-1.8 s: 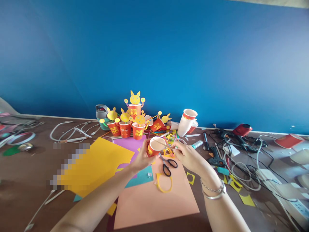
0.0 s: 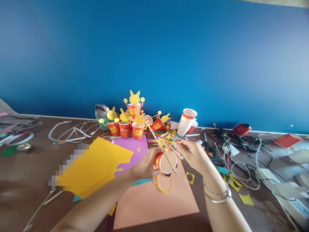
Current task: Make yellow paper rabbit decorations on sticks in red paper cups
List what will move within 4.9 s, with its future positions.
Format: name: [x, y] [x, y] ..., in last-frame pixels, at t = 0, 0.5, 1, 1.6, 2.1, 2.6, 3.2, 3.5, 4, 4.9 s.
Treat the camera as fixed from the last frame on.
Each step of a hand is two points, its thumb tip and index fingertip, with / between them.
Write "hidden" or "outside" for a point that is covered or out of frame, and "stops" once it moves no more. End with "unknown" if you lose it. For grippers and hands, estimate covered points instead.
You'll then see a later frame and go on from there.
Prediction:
red paper cup: [166, 162] [175, 187] [162, 153] [155, 148] [155, 151] [158, 155] [162, 161] [163, 175] [165, 187] [152, 150]
wooden stick: [162, 148] [179, 145] [210, 129] [176, 139] [168, 142] [161, 147] [148, 145] [161, 159] [174, 130] [170, 142]
left hand: [165, 171]/[164, 153] [170, 190]/[178, 171] [166, 168]/[163, 146] [154, 152]/[158, 142] [155, 158]/[158, 143] [162, 165]/[163, 147] [162, 169]/[166, 155] [162, 179]/[169, 167] [161, 191]/[171, 177] [143, 142]/[158, 148]
right hand: [173, 146]/[178, 155] [177, 135]/[178, 143] [210, 125]/[206, 129] [180, 139]/[174, 136] [172, 144]/[167, 143] [165, 153]/[160, 153] [166, 155]/[165, 158] [159, 152]/[165, 161] [173, 137]/[172, 141] [176, 142]/[172, 142]

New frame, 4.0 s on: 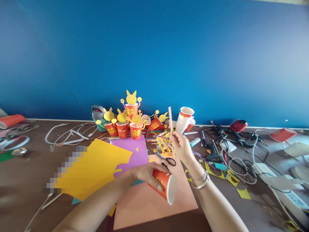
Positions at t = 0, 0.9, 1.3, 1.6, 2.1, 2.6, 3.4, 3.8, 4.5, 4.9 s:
red paper cup: [164, 186] [150, 150] [151, 153] [150, 150] [152, 153] [149, 144] [155, 155] [155, 155] [154, 153] [154, 153]
wooden stick: [171, 129] [168, 141] [166, 144] [160, 145] [146, 168] [171, 133] [158, 145] stops
left hand: [160, 190]/[170, 176] [141, 141]/[156, 148] [146, 146]/[157, 154] [148, 146]/[155, 149] [154, 148]/[157, 149] [147, 139]/[152, 141] [156, 153]/[161, 151] [156, 152]/[160, 152] [158, 152]/[159, 147] [158, 152]/[159, 148]
right hand: [171, 136]/[170, 139] [174, 140]/[170, 141] [167, 144]/[168, 148] [164, 146]/[163, 147] [154, 155]/[147, 148] [176, 135]/[173, 136] [161, 153]/[169, 158] [163, 153]/[169, 157] [163, 154]/[168, 157] [162, 154]/[166, 158]

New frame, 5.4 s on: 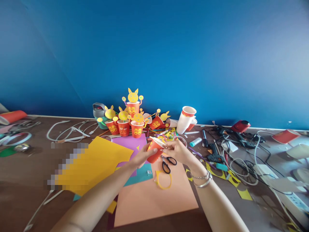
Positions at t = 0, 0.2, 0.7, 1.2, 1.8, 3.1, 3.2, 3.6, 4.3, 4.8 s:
red paper cup: [155, 151] [156, 152] [155, 152] [153, 145] [151, 144] [159, 154] [160, 156] [159, 154] [150, 144] [145, 139]
wooden stick: [157, 141] [159, 141] [156, 144] [162, 138] [160, 138] [162, 136] [162, 136] [157, 137] [162, 157] [159, 173]
left hand: [158, 149]/[159, 145] [157, 149]/[159, 145] [160, 151]/[159, 144] [155, 145]/[153, 138] [154, 144]/[149, 135] [161, 162]/[160, 146] [163, 165]/[160, 147] [162, 164]/[160, 146] [151, 147]/[148, 134] [147, 142]/[145, 132]
right hand: [162, 151]/[166, 156] [162, 150]/[166, 155] [162, 152]/[167, 156] [157, 147]/[164, 152] [157, 147]/[160, 151] [161, 147]/[166, 149] [162, 147]/[165, 149] [161, 145]/[164, 149] [167, 150]/[165, 152] [156, 152]/[154, 143]

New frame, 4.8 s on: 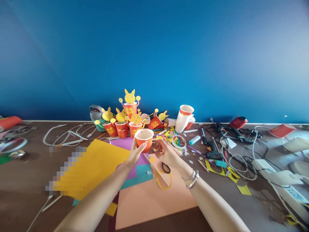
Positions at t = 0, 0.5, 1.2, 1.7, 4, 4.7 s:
red paper cup: [144, 140] [150, 141] [138, 138] [136, 138] stops
wooden stick: [159, 173] [159, 173] [159, 173] [159, 173] [159, 173] [162, 168]
black-handled scissors: [166, 166] [166, 166] [166, 166] [166, 166] [152, 168] [164, 160]
left hand: [146, 143]/[143, 133] [154, 148]/[150, 136] [144, 144]/[139, 139] [131, 134]/[139, 134] [141, 140]/[133, 132] [146, 141]/[140, 136]
right hand: [155, 152]/[153, 143] [154, 150]/[154, 139] [167, 154]/[164, 157] [166, 158]/[158, 148] [160, 159]/[149, 149] [158, 162]/[159, 164]

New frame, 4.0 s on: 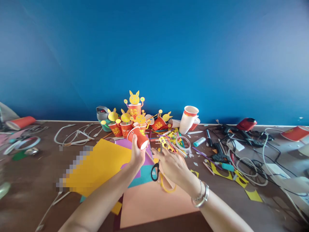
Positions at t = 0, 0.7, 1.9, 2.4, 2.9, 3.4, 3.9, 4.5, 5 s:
red paper cup: [138, 138] [139, 139] [154, 149] [157, 151] [149, 143] [134, 133] [128, 132] [135, 132] [160, 149]
wooden stick: [164, 175] [166, 169] [177, 162] [179, 160] [177, 146] [160, 147] [175, 139] [187, 110] [209, 140]
black-handled scissors: [157, 168] [169, 160] stops
left hand: [145, 140]/[137, 132] [150, 141]/[144, 136] [156, 151]/[148, 139] [158, 152]/[153, 142] [158, 147]/[153, 138] [131, 130]/[137, 126] [121, 127]/[128, 124] [135, 129]/[137, 127] [164, 155]/[158, 142]
right hand: [164, 160]/[153, 149] [162, 163]/[163, 165] [171, 157]/[164, 158] [168, 156]/[163, 157] [173, 140]/[169, 142] [167, 155]/[174, 163] [191, 142]/[193, 150] [194, 132]/[188, 134] [172, 145]/[170, 149]

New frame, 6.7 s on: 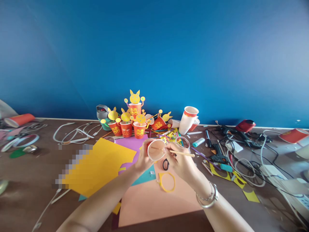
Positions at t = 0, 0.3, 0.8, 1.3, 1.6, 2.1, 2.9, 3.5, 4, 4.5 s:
red paper cup: [156, 150] [156, 150] [156, 150] [156, 148] [149, 141] [142, 134] [139, 146] [140, 149] stops
wooden stick: [174, 151] [173, 152] [171, 150] [166, 152] [194, 139] [161, 175] [155, 170] stops
left hand: [161, 155]/[154, 142] [161, 155]/[154, 142] [161, 154]/[153, 141] [160, 153]/[153, 141] [156, 145]/[146, 134] [149, 138]/[141, 130] [142, 150]/[138, 143] [144, 153]/[141, 149] [142, 153]/[140, 149] [141, 153]/[139, 150]
right hand: [165, 149]/[167, 155] [164, 149]/[165, 155] [163, 148]/[162, 154] [164, 148]/[163, 153] [184, 135]/[179, 138] [162, 175]/[152, 165] [165, 136]/[162, 135] [161, 134]/[158, 135] [158, 138]/[159, 141] [151, 139]/[152, 140]

